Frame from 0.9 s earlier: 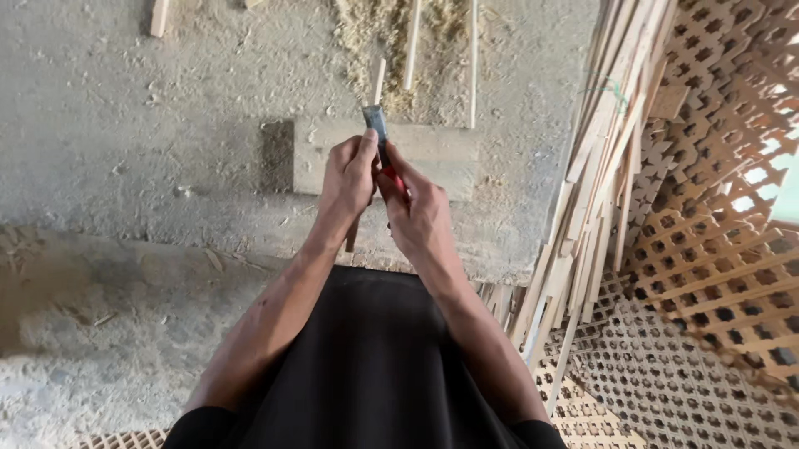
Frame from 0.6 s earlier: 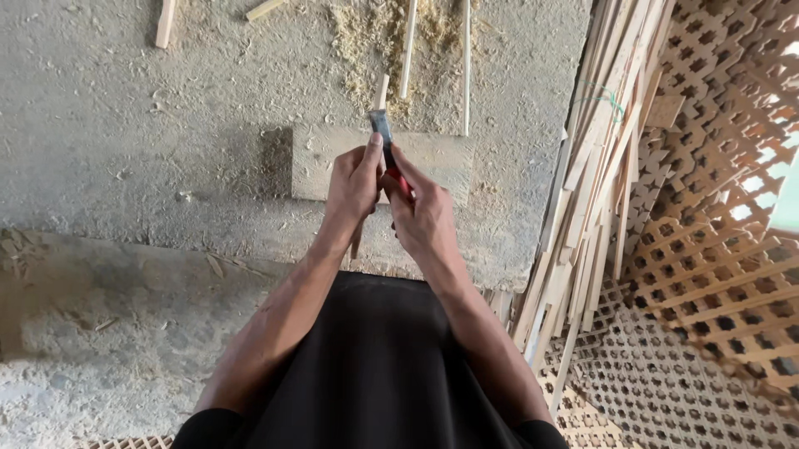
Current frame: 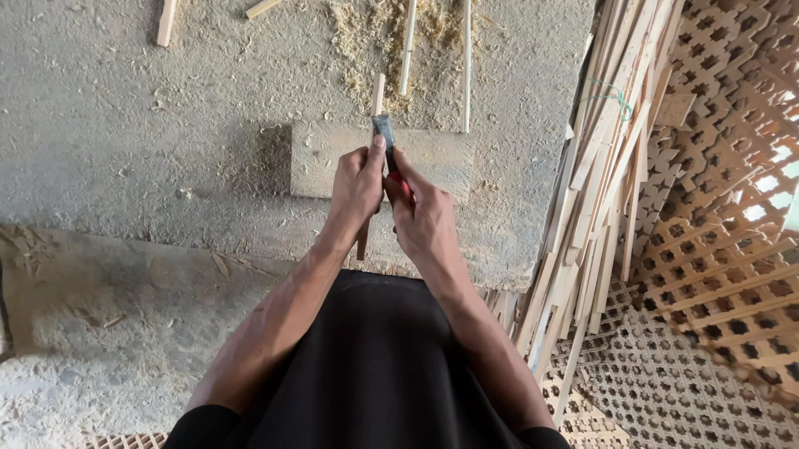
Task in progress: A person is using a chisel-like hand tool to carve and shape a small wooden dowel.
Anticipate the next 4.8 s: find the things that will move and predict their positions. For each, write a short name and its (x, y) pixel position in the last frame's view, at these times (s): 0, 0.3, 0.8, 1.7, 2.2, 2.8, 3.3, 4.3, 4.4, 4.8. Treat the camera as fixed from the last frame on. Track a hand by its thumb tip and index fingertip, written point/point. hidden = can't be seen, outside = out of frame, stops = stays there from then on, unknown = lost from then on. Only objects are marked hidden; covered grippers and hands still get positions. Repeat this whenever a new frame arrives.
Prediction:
red-handled chisel: (393, 163) (396, 154) (498, 76) (489, 81) stops
pale wooden dowel: (371, 166) (379, 184) (318, 180) outside outside outside (415, 1) (423, 20) stops
pale wooden dowel: (409, 34) (409, 34) (409, 34) (409, 34) (409, 34) (421, 23) (423, 47) (434, 65) stops
pale wooden dowel: (467, 60) (467, 60) (467, 60) (459, 31) (405, 20) outside outside (430, 12) stops
pale wooden dowel: (266, 5) (266, 5) (266, 5) (266, 5) (266, 5) (380, 16) (402, 40) hidden hidden hidden
left hand: (378, 139)/(384, 176) (384, 147)/(393, 193) (327, 182)/(333, 172) outside outside outside outside outside outside outside
right hand: (389, 186)/(396, 156) (396, 178)/(400, 144) (493, 102)/(517, 71) (440, 58)/(467, 11) (408, 36)/outside (415, 4)/outside (395, 5)/outside (410, 23)/(423, 21) (412, 28)/(425, 24) (413, 29)/(425, 23)

